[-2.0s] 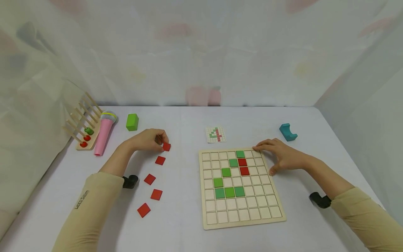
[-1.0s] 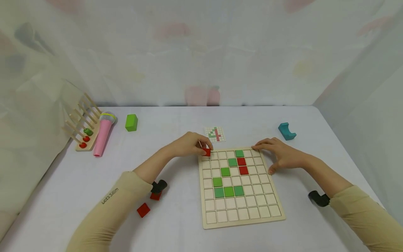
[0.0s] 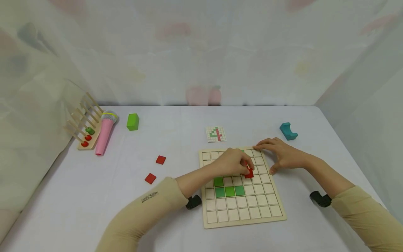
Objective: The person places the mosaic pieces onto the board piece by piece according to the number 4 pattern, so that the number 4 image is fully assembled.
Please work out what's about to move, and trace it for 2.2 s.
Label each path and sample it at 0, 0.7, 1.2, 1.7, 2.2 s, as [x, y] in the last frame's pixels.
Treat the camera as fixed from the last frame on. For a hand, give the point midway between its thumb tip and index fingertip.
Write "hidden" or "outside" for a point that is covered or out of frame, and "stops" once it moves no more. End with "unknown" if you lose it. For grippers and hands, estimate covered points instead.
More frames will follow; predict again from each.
left hand: [246, 172] [244, 179] [242, 179] [232, 165] [200, 150]

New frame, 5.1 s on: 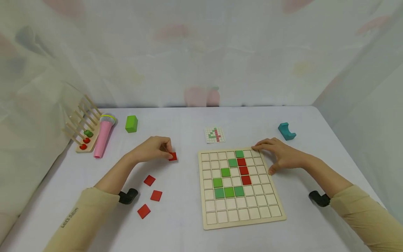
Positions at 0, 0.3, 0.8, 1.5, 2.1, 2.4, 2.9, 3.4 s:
red square mosaic tile: [173, 157] [192, 158] [222, 163] [252, 177] [249, 186] [249, 190] stops
left hand: [166, 156] [186, 159] [219, 162] [249, 175] [246, 186] [246, 190] [244, 187] [217, 153]

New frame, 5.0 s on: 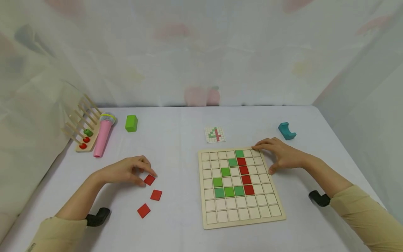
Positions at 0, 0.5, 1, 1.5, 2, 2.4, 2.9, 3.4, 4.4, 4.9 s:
red square mosaic tile: [149, 180] [149, 180] [149, 180] [152, 178] [170, 173] [193, 175] [226, 184] [249, 195] [252, 201] [252, 201]
left hand: [145, 182] [146, 182] [145, 181] [147, 178] [167, 173] [190, 175] [224, 183] [246, 194] [248, 201] [246, 198]

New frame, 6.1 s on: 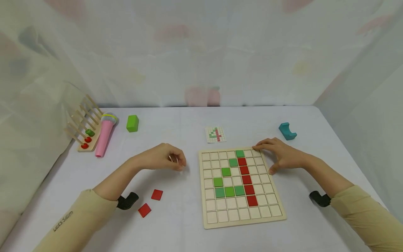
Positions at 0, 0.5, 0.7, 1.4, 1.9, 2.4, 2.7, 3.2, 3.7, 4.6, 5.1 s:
red square mosaic tile: [157, 195] [157, 195] [157, 195] [155, 195] [157, 194] [160, 188] [163, 183] [181, 179] [214, 187] [253, 209] [255, 214]
left hand: [178, 170] [155, 188] [153, 191] [150, 192] [151, 193] [154, 188] [157, 183] [179, 180] [212, 188] [249, 206] [250, 211]

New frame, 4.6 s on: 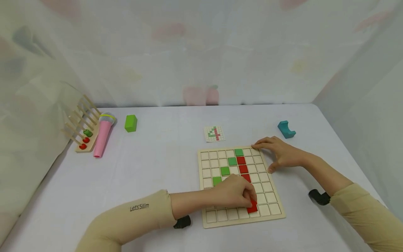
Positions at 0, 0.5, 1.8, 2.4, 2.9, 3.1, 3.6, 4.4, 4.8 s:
red square mosaic tile: [144, 210] [144, 210] [144, 210] [144, 210] [144, 210] [144, 210] [144, 211] [162, 196] [180, 192]
left hand: [248, 205] [249, 210] [233, 185] [176, 182] [148, 200] [144, 208] [144, 211] [158, 196] [181, 192]

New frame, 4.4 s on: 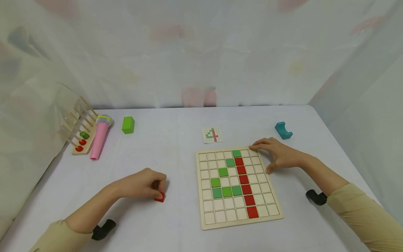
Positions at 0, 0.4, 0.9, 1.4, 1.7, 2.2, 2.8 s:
red square mosaic tile: [160, 197] [179, 193] [208, 194] [234, 194] [249, 189] [260, 182] [257, 187]
left hand: [156, 198] [179, 193] [207, 195] [233, 194] [247, 187] [259, 180] [254, 185]

